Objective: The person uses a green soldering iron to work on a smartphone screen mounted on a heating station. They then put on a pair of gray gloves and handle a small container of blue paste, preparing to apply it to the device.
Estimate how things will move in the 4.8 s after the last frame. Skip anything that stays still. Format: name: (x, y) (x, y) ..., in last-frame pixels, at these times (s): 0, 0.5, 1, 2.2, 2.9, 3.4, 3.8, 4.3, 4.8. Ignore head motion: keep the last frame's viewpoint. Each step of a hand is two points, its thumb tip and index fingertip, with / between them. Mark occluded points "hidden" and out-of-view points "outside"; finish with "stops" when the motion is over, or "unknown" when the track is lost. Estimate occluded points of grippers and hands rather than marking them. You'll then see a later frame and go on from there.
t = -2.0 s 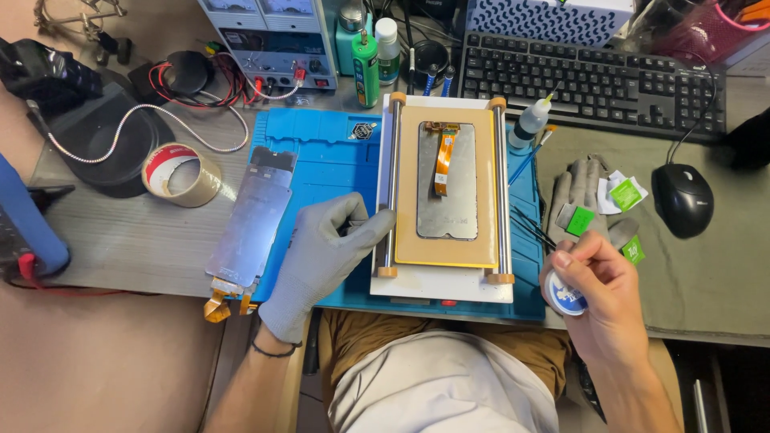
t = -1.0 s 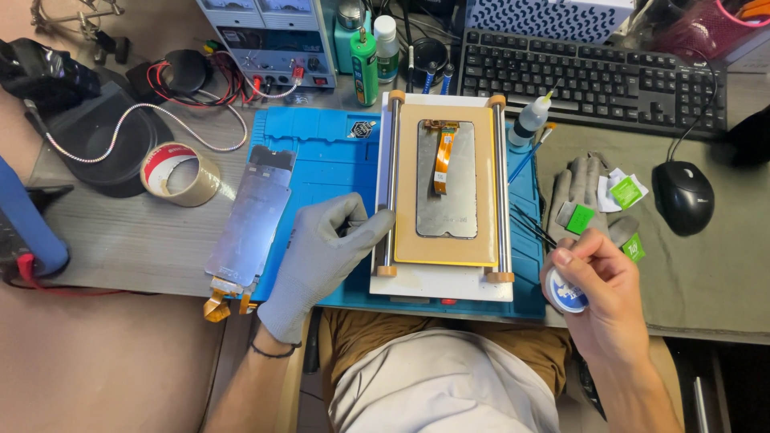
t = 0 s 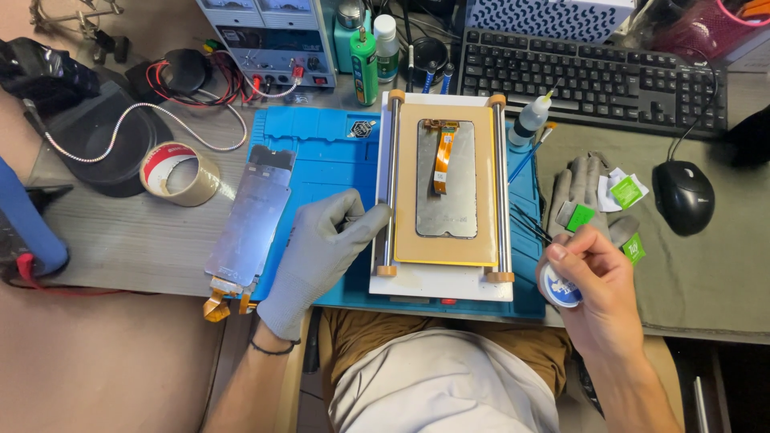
small round spool with blue and white label: (559, 285) (552, 284) (547, 283) (534, 284) (547, 283) (556, 286) (560, 288) (557, 293) (549, 293)
left hand: (382, 213)/(342, 234) (377, 208)/(334, 230) (372, 207)/(333, 228) (353, 192)/(330, 228) (372, 202)/(337, 234) (379, 210)/(344, 236) (385, 210)/(345, 234) (383, 198)/(344, 223) (375, 191)/(344, 217)
right hand: (550, 251)/(568, 269) (543, 252)/(560, 267) (537, 250)/(554, 267) (523, 253)/(540, 267) (537, 250)/(551, 266) (546, 253)/(558, 265) (551, 255)/(562, 266) (546, 259)/(559, 274) (536, 258)/(550, 274)

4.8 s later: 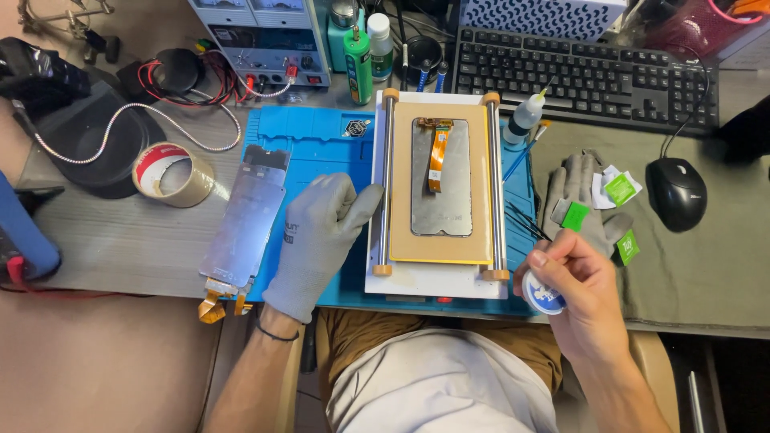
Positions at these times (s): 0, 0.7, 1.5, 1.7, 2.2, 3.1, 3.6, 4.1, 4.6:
small round spool with blue and white label: (544, 292) (533, 287) (530, 285) (534, 284) (543, 281) (553, 278) (547, 294) (536, 294) (527, 292)
left hand: (370, 192)/(338, 219) (360, 186)/(326, 214) (357, 194)/(323, 223) (358, 196)/(326, 226) (371, 198)/(337, 229) (383, 195)/(337, 218) (382, 187)/(338, 206) (377, 180)/(337, 199) (372, 169)/(332, 187)
right hand: (530, 258)/(545, 273) (522, 252)/(538, 268) (520, 252)/(533, 263) (525, 253)/(536, 262) (539, 248)/(549, 261) (549, 242)/(562, 256) (535, 261)/(551, 271) (528, 262)/(541, 272) (516, 259)/(531, 271)

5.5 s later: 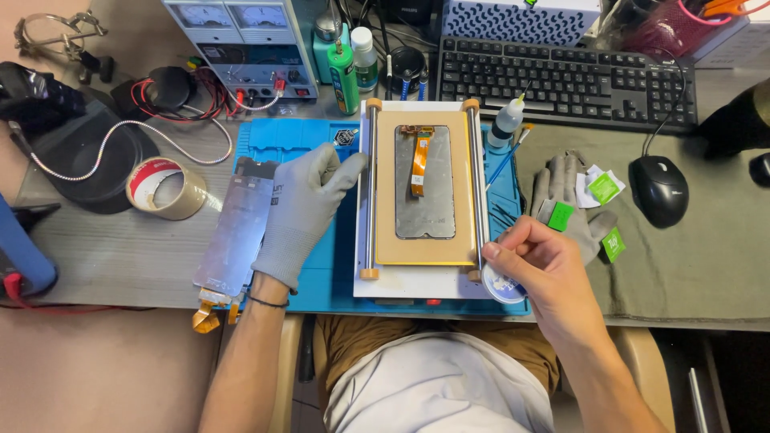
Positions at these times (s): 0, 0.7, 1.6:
small round spool with blue and white label: (504, 281) (504, 285) (535, 292)
left hand: (360, 164)/(329, 188) (358, 164)/(328, 190) (373, 185)/(333, 212)
right hand: (478, 249)/(493, 260) (481, 256)/(493, 265) (516, 258)/(529, 270)

